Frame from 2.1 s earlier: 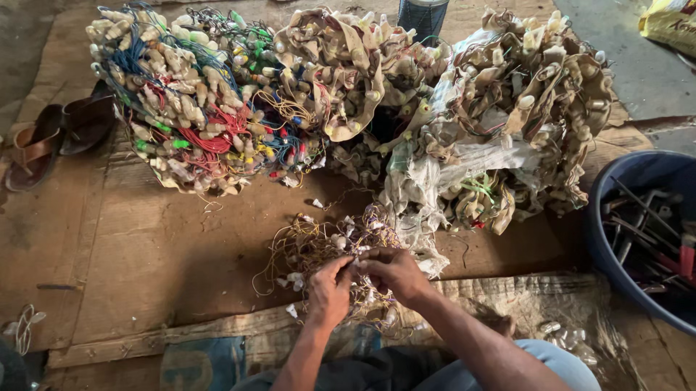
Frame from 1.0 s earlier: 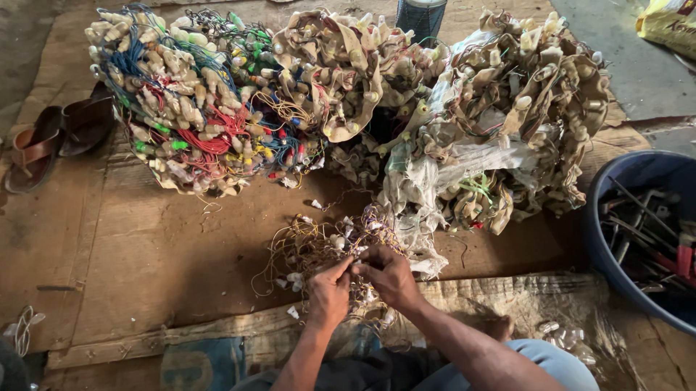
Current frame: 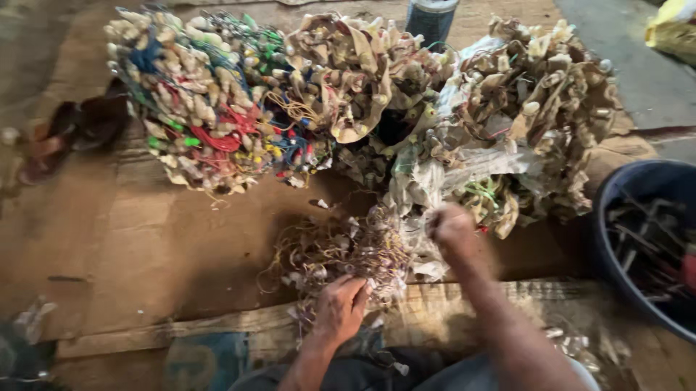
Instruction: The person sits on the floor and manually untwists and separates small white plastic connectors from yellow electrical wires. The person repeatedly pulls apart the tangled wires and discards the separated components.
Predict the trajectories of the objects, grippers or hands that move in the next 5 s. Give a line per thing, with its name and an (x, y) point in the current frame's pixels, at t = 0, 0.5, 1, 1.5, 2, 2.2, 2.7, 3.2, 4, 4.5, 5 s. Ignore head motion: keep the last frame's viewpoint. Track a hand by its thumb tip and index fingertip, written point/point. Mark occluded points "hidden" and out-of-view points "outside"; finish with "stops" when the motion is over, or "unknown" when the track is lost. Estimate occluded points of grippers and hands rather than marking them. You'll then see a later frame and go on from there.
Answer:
left hand: (368, 287)/(366, 280) (354, 261)/(353, 262) (343, 254)/(341, 244) (360, 262)/(358, 253) (352, 266)/(353, 257) (357, 267)/(355, 260) (358, 264)/(354, 267) (357, 270)/(354, 255) (352, 261)/(349, 248) (353, 262)/(354, 245) (355, 271)/(359, 263)
right hand: (439, 208)/(434, 219) (396, 244)/(392, 239) (371, 249)/(369, 253) (367, 250)/(365, 248) (370, 249)/(365, 250) (369, 247)/(371, 252) (384, 240)/(382, 235) (373, 244)/(371, 246) (372, 251)/(366, 244) (371, 251)/(368, 249) (378, 245)/(374, 249)

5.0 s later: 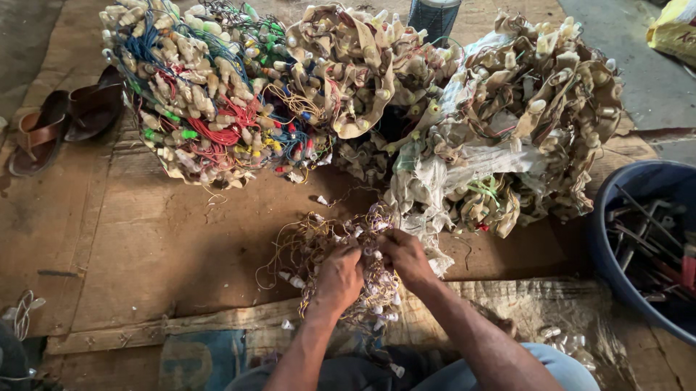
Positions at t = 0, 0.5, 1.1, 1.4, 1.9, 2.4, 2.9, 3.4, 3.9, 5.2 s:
left hand: (356, 266)/(360, 258) (355, 267)/(357, 256) (347, 252)/(345, 253) (336, 247)/(328, 241) (362, 274)/(368, 251) (348, 267)/(357, 250) (359, 266)/(362, 259) (359, 268)/(355, 240) (359, 265)/(362, 252) (354, 265)/(361, 255)
right hand: (380, 240)/(376, 245) (374, 256)/(376, 260) (409, 247)/(404, 244) (388, 255)/(390, 258) (375, 273)/(385, 274) (373, 267)/(373, 253) (371, 263)/(372, 254) (373, 261)/(374, 254) (370, 262)/(373, 261) (370, 269)/(369, 266)

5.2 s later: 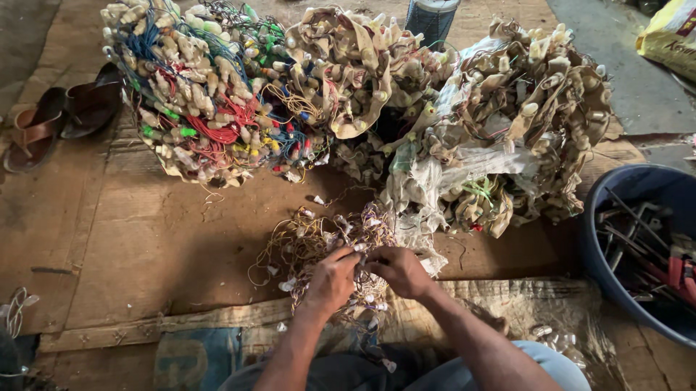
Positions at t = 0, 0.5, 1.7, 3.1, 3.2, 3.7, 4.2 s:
left hand: (352, 263)/(359, 253) (353, 274)/(359, 265) (329, 233)/(321, 224) (349, 262)/(355, 235) (351, 258)/(351, 230) (359, 265)/(360, 242) (350, 269)/(359, 257)
right hand: (368, 266)/(367, 264) (370, 264)/(372, 267) (398, 247)/(389, 242) (370, 253)/(371, 249) (370, 254)/(368, 252) (370, 254)/(365, 244) (367, 263)/(373, 266)

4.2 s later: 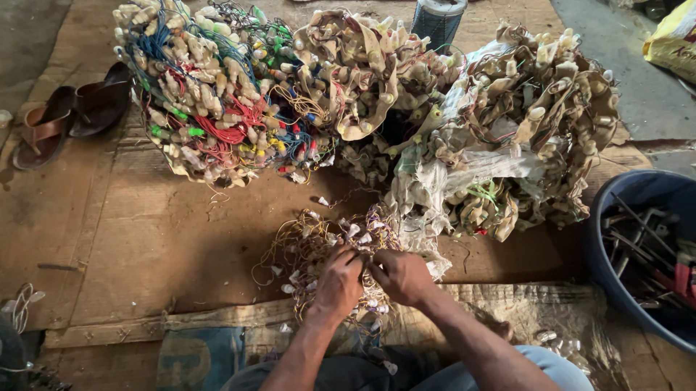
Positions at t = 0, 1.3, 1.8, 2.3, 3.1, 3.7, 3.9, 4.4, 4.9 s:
left hand: (353, 270)/(362, 258) (339, 241)/(327, 220) (371, 268)/(374, 260) (361, 272)/(364, 245) (365, 267)/(370, 258) (351, 260)/(361, 248) (347, 250)/(348, 242) (353, 252)/(349, 244) (373, 294)/(378, 267)
right hand: (371, 264)/(376, 267) (375, 271)/(381, 266) (381, 254)/(383, 265) (381, 250)/(385, 269) (377, 262)/(383, 280) (381, 262)/(386, 281) (413, 264)/(408, 281) (516, 301)/(528, 303) (461, 279)/(465, 279)

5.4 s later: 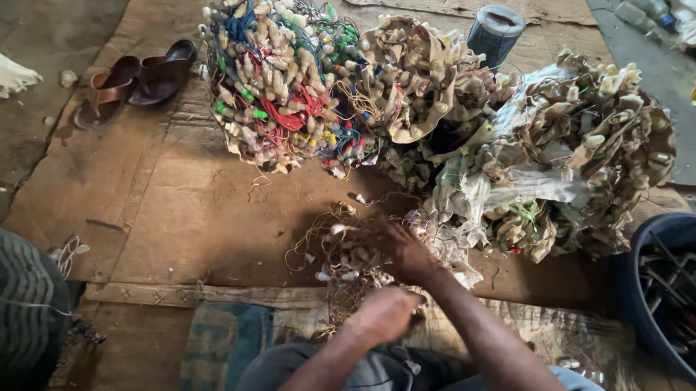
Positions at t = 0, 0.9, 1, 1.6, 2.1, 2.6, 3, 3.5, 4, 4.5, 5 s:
tangle of yellow wires with white connectors: (364, 261) (385, 200) (381, 190) (365, 238) (366, 227) (338, 245) (359, 234) (364, 231) (385, 239) (373, 236) (371, 235)
left hand: (412, 316)/(413, 309) (261, 241)/(249, 236) (274, 248)/(268, 239) (335, 304)/(330, 308) (316, 251)/(303, 241) (252, 272)/(251, 261) (231, 341)/(229, 331) (307, 272)/(305, 268) (344, 272)/(343, 256) (308, 250)/(302, 245) (341, 261)/(336, 251)
right hand: (379, 269)/(365, 237) (458, 200)/(474, 190) (457, 204)/(473, 194) (450, 266)/(443, 249) (410, 318)/(398, 303) (385, 267)/(369, 246) (400, 270)/(396, 241) (391, 275)/(385, 256) (363, 275)/(355, 261) (366, 287)/(356, 268) (360, 286)/(354, 274)

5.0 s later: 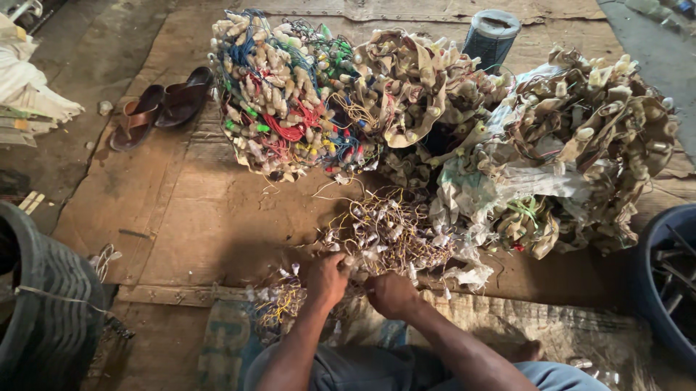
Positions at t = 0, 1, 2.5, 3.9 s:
left hand: (350, 267)/(345, 257) (358, 272)/(361, 270) (374, 272)/(371, 268) (368, 270)/(369, 269)
right hand: (368, 291)/(363, 280) (370, 266)/(369, 262) (382, 252)/(381, 265) (378, 257)/(377, 253)

